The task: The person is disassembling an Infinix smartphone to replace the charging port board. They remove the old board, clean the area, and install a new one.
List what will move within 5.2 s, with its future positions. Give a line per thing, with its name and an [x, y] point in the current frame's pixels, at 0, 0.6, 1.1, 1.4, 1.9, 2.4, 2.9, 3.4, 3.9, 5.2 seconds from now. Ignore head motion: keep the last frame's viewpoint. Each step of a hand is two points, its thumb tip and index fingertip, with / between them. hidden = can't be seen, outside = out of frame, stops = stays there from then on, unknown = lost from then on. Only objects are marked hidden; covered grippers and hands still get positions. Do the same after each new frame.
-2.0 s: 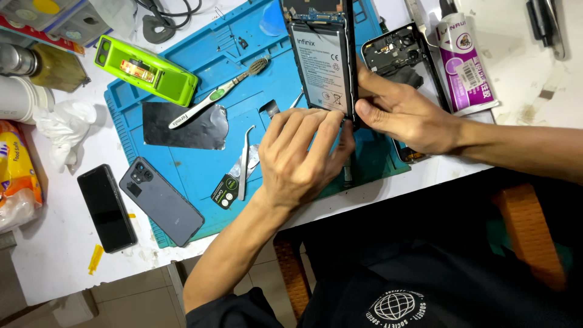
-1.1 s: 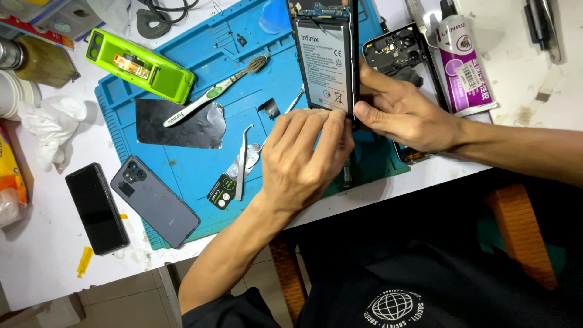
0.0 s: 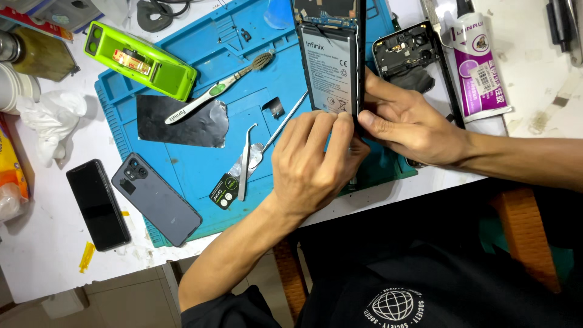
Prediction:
opened Infinix smartphone: [329, 60] [328, 63] [330, 52] [338, 45] [345, 52] [344, 56] [346, 56] [348, 55] [353, 56] [352, 61]
small blue charging port board: hidden hidden [350, 121] [358, 115] [352, 122] [354, 124] [354, 122] [354, 122] [363, 120] [362, 130]
left hand: [340, 126]/[346, 122] [356, 131]/[346, 125] [295, 93]/[300, 83] [325, 95]/[310, 109] [330, 105]/[309, 119] [333, 111]/[309, 122] [329, 108]/[310, 121] [329, 106]/[312, 120] [320, 103]/[316, 116] [313, 101]/[312, 117]
right hand: [359, 120]/[331, 68] [355, 120]/[329, 73] [368, 98]/[338, 46] [378, 83]/[353, 37] [362, 98]/[358, 43] [361, 101]/[354, 49] [361, 98]/[357, 48] [362, 99]/[362, 46] [368, 80]/[368, 47] [374, 82]/[368, 47]

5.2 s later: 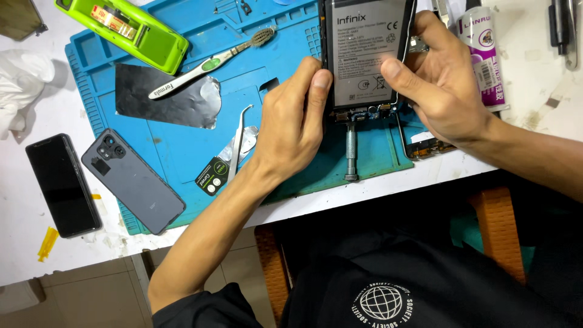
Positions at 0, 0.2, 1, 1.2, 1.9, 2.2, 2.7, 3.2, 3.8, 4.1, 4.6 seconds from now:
opened Infinix smartphone: [366, 38] [367, 38] [367, 29] [369, 29] [379, 21] [380, 21] [378, 24] [379, 26] [380, 31] [376, 34] [369, 31]
small blue charging port board: [369, 114] [370, 114] [369, 107] [369, 107] [375, 99] [375, 99] [375, 103] [374, 103] [375, 103] [369, 109] [373, 110]
left hand: [323, 78]/[318, 97] [322, 77]/[319, 97] [336, 77]/[322, 91] [336, 79]/[326, 93] [347, 93]/[343, 72] [345, 92]/[345, 69] [354, 101]/[341, 74] [355, 103]/[337, 78] [348, 99]/[337, 86] [335, 88]/[328, 100] [319, 82]/[331, 91]
right hand: [386, 65]/[382, 26] [386, 63]/[379, 24] [371, 77]/[374, 19] [372, 76]/[378, 18] [378, 63]/[388, 3] [379, 64]/[390, 4] [376, 69]/[392, 6] [377, 74]/[393, 14] [377, 76]/[394, 18] [377, 70]/[377, 19] [382, 65]/[376, 19]

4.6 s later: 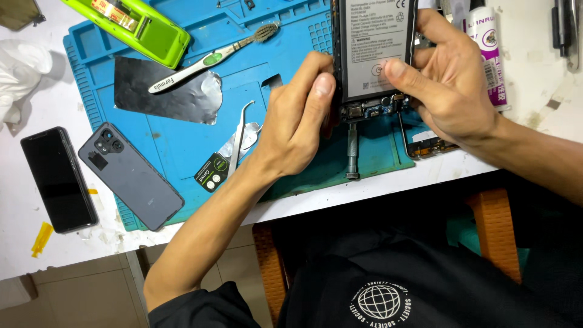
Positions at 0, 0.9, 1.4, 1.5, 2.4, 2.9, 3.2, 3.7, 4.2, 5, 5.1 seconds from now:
opened Infinix smartphone: [375, 29] [425, 43] [405, 65] [396, 80] [382, 121] [333, 92] [342, 96] [349, 98] [357, 109] [365, 122] [369, 130]
grey precision screwdriver: [353, 147] [353, 147] [353, 147] [353, 147] [353, 147] [353, 147] [353, 147] [353, 147] [355, 143] outside outside
small blue charging port board: [377, 108] hidden hidden hidden hidden [361, 162] [367, 164] [373, 166] [380, 173] [389, 181] [391, 187]
left hand: [325, 79]/[335, 89] [348, 95]/[361, 95] [375, 104]/[297, 16] [382, 114]/[312, 12] [309, 78]/[330, 63] [275, 45]/[306, 37] [283, 56]/[309, 40] [285, 55]/[318, 35] [359, 128]/[334, 125] outside outside
right hand: [387, 63]/[382, 18] [401, 58]/[387, 89] [378, 96]/[377, 143] [381, 123]/[377, 160] [369, 107]/[363, 150] [360, 122]/[338, 91] [370, 108]/[391, 44] [373, 89]/[368, 69] unknown

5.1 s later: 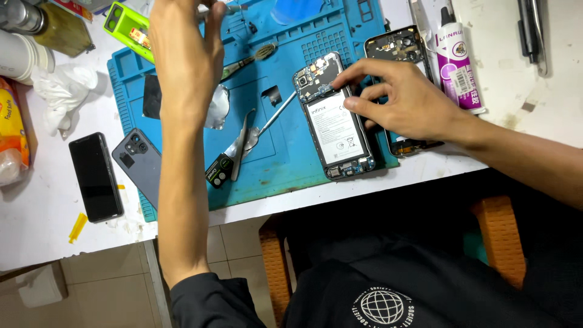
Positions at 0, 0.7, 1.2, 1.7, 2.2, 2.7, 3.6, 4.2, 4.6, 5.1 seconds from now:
opened Infinix smartphone: [333, 117] [333, 117] [333, 117] [325, 133] [326, 129] [338, 126] stops
small blue charging port board: [356, 167] [356, 167] [356, 167] [346, 181] [346, 180] [357, 176] stops
left hand: [217, 6]/[212, 6] [223, 12]/[217, 11] [232, 38]/[223, 38] [255, 87]/[245, 82] [342, 187]/[329, 178] [344, 179]/[333, 172] [347, 183]/[331, 172] [346, 182]/[342, 175] stops
right hand: [345, 104]/[334, 88] [352, 123]/[339, 101] [350, 121]/[338, 100] [367, 179]/[356, 163] [359, 170]/[356, 160] [360, 167]/[359, 159] [357, 182]/[357, 161] stops

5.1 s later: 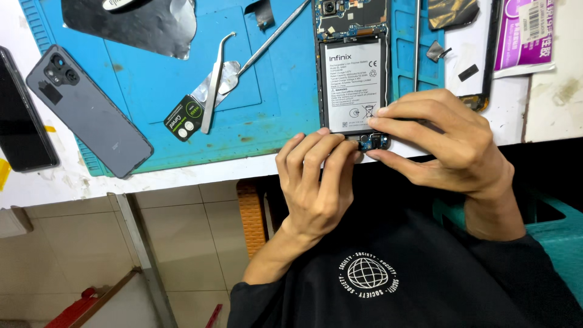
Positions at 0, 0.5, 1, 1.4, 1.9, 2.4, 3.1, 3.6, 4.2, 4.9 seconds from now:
small blue charging port board: [370, 142] [369, 143] [369, 142] [374, 139] [372, 104] [372, 99] [306, 113] [317, 130] [352, 132] [361, 127]
left hand: [354, 149]/[352, 141] [348, 145]/[349, 140] [350, 145]/[350, 147] [353, 136]/[357, 133] [353, 113]/[358, 107] [354, 106]/[355, 100] [288, 118]/[292, 117] [302, 136]/[304, 127] [339, 140]/[344, 120] [354, 133]/[350, 120]
right hand: [366, 148]/[373, 121] [368, 150]/[374, 123] [373, 148]/[379, 127] [385, 132]/[385, 123] [384, 95]/[390, 94] [395, 90]/[401, 91] [381, 141]/[388, 131] [363, 138]/[385, 111] [358, 130]/[368, 122] [367, 126]/[378, 120]

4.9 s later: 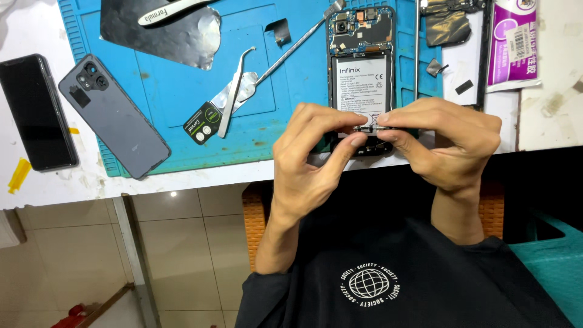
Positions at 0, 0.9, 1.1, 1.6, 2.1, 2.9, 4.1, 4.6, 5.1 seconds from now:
small blue charging port board: [370, 128] [370, 125] [376, 121] [370, 122] [382, 124] [395, 122] [405, 121] [384, 120] [382, 117]
left hand: [364, 132]/[362, 120] [362, 125]/[362, 123] [362, 124]/[364, 119] [359, 124]/[366, 113] [362, 127]/[359, 128] [374, 132]/[381, 122] [375, 128]/[380, 113] [242, 33]/[238, 11] unknown
right hand: [375, 129]/[386, 124] [376, 121]/[385, 111] [380, 119]/[387, 105] [381, 123]/[380, 117] [380, 124]/[390, 111] [394, 120]/[405, 102] [397, 124]/[424, 102] [376, 122]/[384, 105] [379, 117]/[387, 108]

